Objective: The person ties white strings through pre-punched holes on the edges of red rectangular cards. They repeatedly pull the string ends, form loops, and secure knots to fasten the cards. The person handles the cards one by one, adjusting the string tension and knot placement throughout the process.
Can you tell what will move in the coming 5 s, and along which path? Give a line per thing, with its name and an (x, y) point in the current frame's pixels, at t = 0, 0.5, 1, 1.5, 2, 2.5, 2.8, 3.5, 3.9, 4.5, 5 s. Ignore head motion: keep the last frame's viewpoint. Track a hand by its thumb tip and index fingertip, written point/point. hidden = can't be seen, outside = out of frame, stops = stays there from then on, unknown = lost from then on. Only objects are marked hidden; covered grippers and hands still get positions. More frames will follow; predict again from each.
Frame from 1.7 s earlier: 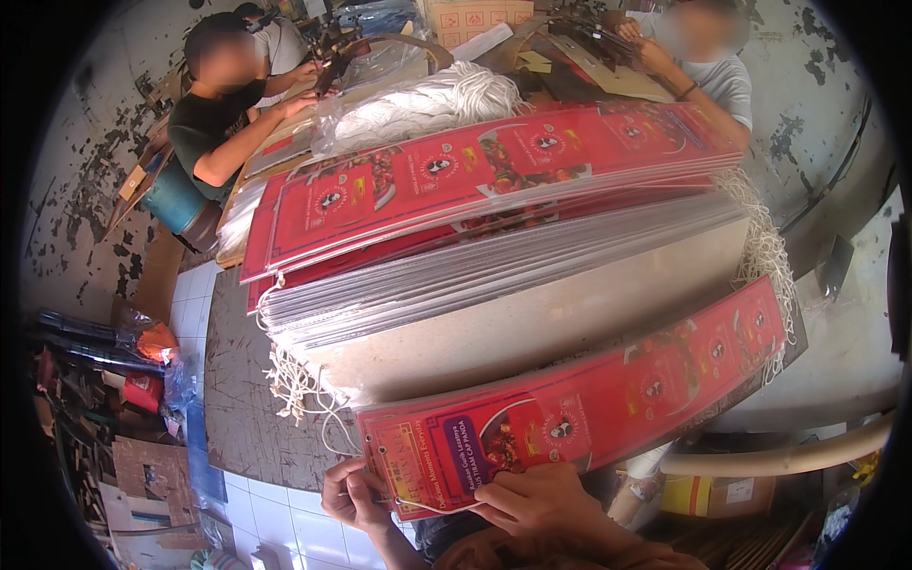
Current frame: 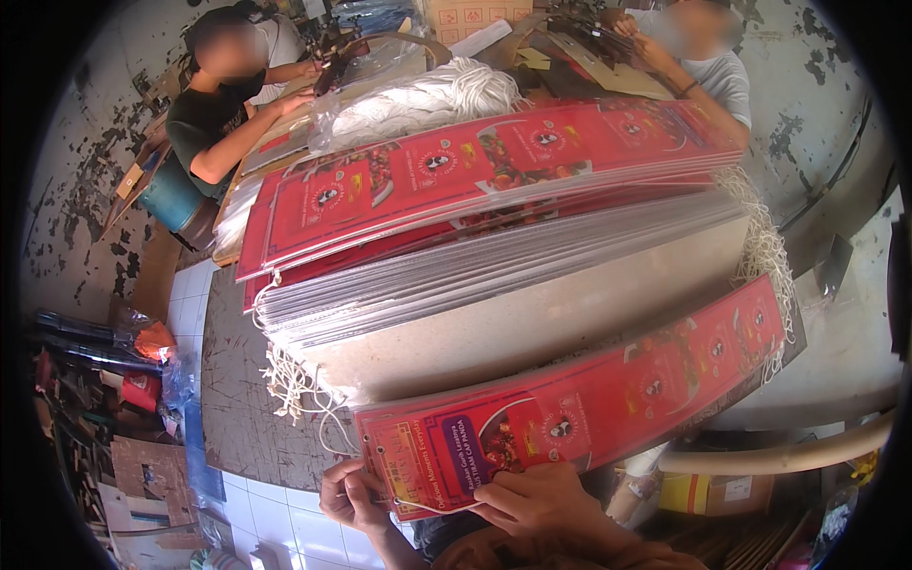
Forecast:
long red printed card: (591, 406) (591, 406) (591, 406) (590, 407) (590, 406) (590, 407) (591, 407) (599, 432) (617, 439) (590, 457) (572, 445)
short white string: (439, 512) (439, 511) (439, 511) (439, 511) (439, 510) (439, 511) (440, 511) (457, 551) (529, 551) (633, 484) (601, 376)
left hand: (345, 478)/(356, 461) (345, 478)/(355, 461) (344, 477)/(355, 461) (344, 478)/(355, 460) (344, 480)/(355, 461) (344, 479)/(355, 460) (344, 479)/(354, 460) (355, 522)/(333, 463) (417, 504)/(410, 469) (419, 504)/(417, 470) (437, 555)/(379, 478)
right hand: (472, 506)/(491, 500) (473, 506)/(491, 500) (474, 507)/(489, 499) (474, 505)/(491, 498) (473, 505)/(491, 498) (474, 505)/(491, 498) (474, 506)/(492, 500) (504, 548)/(496, 535) (558, 556)/(562, 542) (757, 406)/(741, 440) (687, 405)/(672, 416)

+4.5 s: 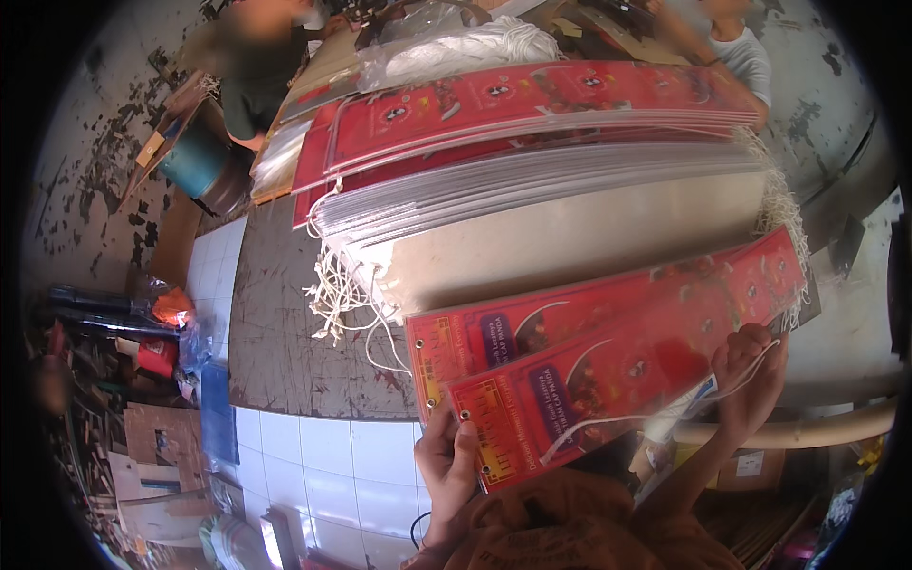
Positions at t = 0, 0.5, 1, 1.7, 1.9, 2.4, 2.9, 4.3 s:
long red printed card: (637, 368) (624, 347) (633, 372) (635, 374) (634, 373) (638, 372) (641, 369) (633, 374)
short white string: (670, 413) (642, 293) (549, 396) (544, 506) (549, 522) (605, 511) (635, 486) (497, 484)
left hand: (468, 421)/(462, 390) (490, 471)/(425, 394) (477, 455)/(447, 428) (557, 513)/(542, 501) (551, 521)/(536, 509) (554, 528)/(547, 518) (494, 526)/(484, 507) (484, 461)/(495, 452)
right hand: (781, 337)/(769, 368) (721, 321)/(708, 333) (588, 423)/(588, 416) (588, 521)/(587, 509) (592, 529)/(591, 513) (759, 414)/(731, 441) (801, 364)/(786, 381) (518, 486)/(511, 469)

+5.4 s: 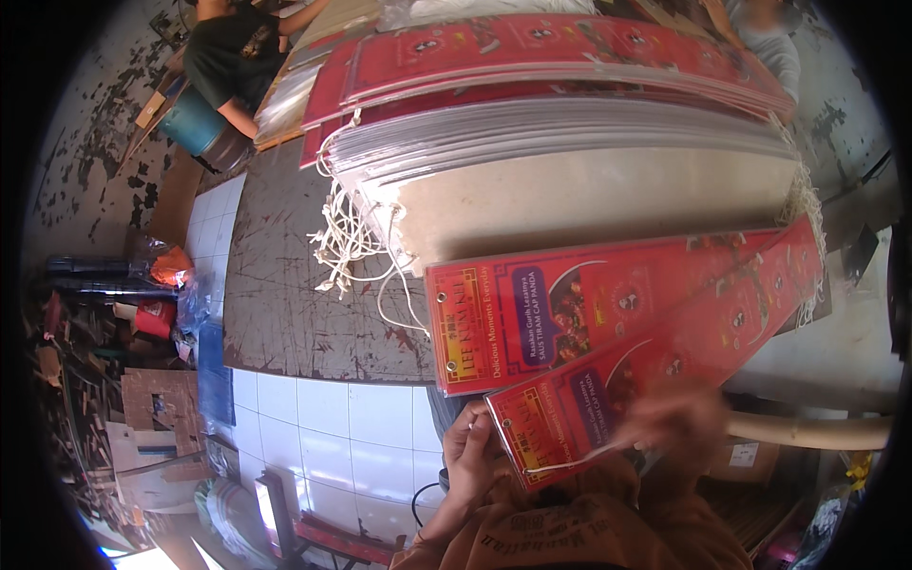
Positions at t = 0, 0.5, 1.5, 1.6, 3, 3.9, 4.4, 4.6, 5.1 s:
long red printed card: (670, 368) (669, 367) (671, 365) (671, 365) (667, 325) stops
short white string: (570, 463) (527, 447) (529, 461) (529, 460) (467, 418) (485, 413) (484, 415) (499, 435) (460, 409)
left hand: (480, 418)/(497, 408) (486, 418)/(499, 409) (496, 424)/(505, 412) (497, 424)/(505, 411) (350, 467)/(359, 467) (492, 514)/(523, 480) (504, 540)/(530, 495) (485, 543)/(516, 496) (452, 465)/(470, 452)
right hand: (630, 437)/(638, 409) (545, 446)/(538, 421) (527, 450)/(522, 428) (527, 449)/(523, 428) (532, 437)/(521, 368) (509, 479)/(506, 471) (506, 491)/(507, 483) (521, 491)/(526, 485) (491, 494)/(488, 488)

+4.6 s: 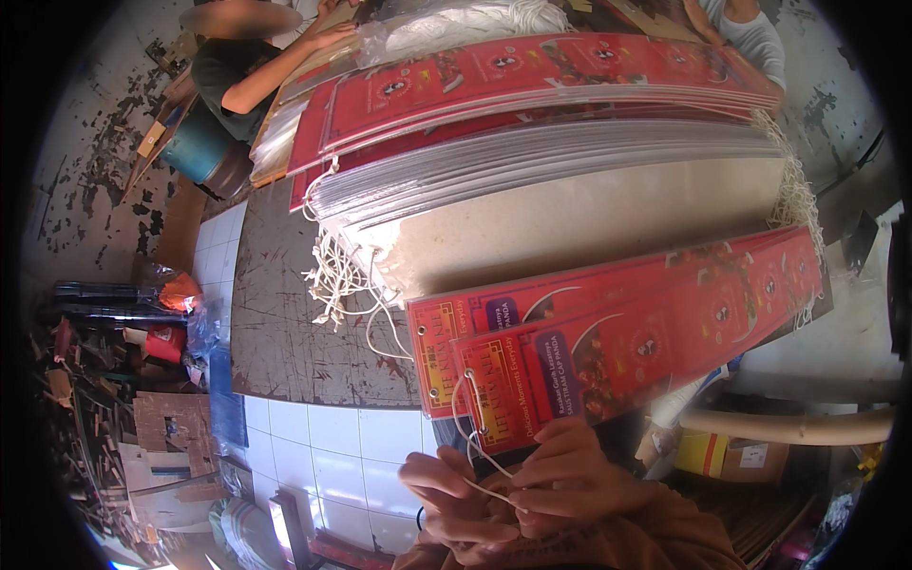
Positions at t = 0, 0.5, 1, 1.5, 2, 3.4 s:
short white string: (482, 455) (445, 432) (466, 419) (476, 407) (475, 405) (474, 424)
left hand: (468, 553)/(503, 511) (438, 483)/(456, 471) (474, 438)/(463, 438) (513, 437)/(479, 434) (495, 430)/(482, 437) (494, 447)/(465, 445)
right hand: (503, 506)/(504, 501) (475, 508)/(471, 503) (477, 433)/(479, 424) (490, 425)/(493, 415) (491, 430)/(500, 419) (476, 453)/(481, 436)

